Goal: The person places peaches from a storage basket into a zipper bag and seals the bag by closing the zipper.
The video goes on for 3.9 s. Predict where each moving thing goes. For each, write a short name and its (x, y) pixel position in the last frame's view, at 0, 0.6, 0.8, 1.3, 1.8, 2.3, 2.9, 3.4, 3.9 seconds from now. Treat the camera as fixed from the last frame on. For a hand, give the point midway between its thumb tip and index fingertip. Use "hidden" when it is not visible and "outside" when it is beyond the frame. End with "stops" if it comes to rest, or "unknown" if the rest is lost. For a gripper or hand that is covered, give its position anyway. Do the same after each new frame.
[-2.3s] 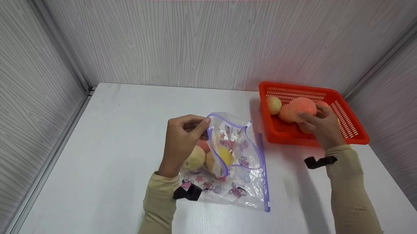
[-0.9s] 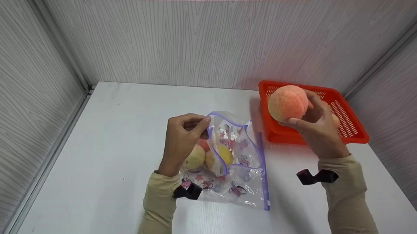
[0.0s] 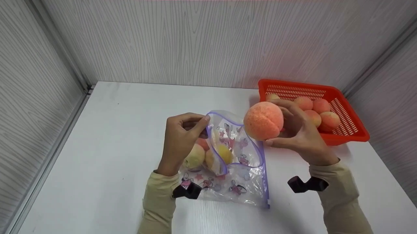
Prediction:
clear zipper bag with purple seal: (222, 144) (222, 144) (222, 144) (220, 147) (221, 147) (221, 147) (222, 146) (221, 135) (225, 133)
pink-orange peach: (263, 121) (257, 127) (256, 129) (230, 163) (230, 163) (230, 163) (230, 163) (223, 150) (230, 149)
left hand: (207, 116) (207, 116) (207, 116) (207, 117) (207, 116) (207, 116) (207, 115) (198, 108) (198, 110)
right hand: (265, 119) (258, 125) (256, 127) (263, 121) (285, 98) (272, 113) (249, 158) (254, 121) (256, 107)

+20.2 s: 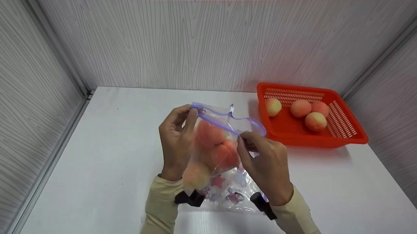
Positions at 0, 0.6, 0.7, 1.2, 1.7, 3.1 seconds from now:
clear zipper bag with purple seal: (218, 147) (226, 140) (228, 139) (233, 139) (239, 138) (235, 147)
pink and pale yellow peach: (211, 132) (214, 125) (215, 124) (219, 130) (222, 138) (213, 143)
left hand: (194, 107) (200, 112) (203, 115) (210, 122) (190, 109) (188, 118)
right hand: (236, 137) (253, 114) (256, 113) (262, 113) (275, 109) (293, 112)

